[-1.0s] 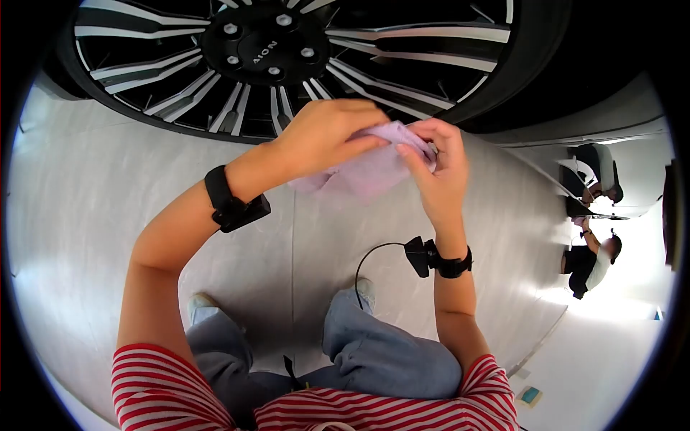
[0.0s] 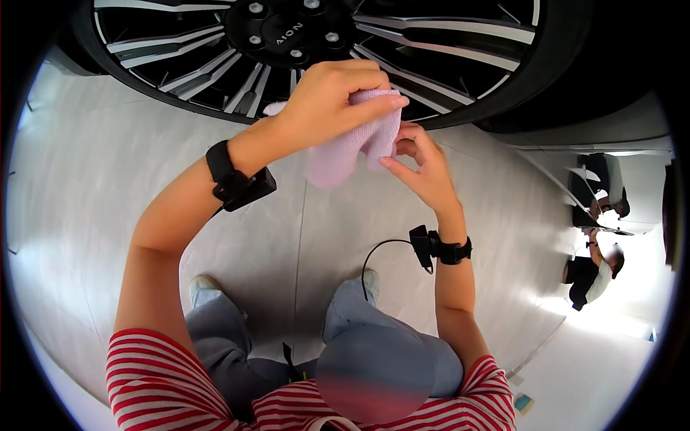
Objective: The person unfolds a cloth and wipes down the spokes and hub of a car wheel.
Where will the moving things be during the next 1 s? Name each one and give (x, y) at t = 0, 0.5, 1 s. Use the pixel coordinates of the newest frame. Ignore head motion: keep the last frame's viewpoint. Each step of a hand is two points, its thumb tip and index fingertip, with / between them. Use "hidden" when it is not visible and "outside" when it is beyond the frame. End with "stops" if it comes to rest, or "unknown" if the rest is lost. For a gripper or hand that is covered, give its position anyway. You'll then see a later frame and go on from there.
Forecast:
light purple cloth: (351, 138) (344, 147) (363, 168)
left hand: (391, 103)/(379, 98) (382, 95)/(394, 95) (373, 147)/(389, 133)
right hand: (383, 159)/(390, 141) (364, 178)/(367, 157) (407, 173)/(411, 167)

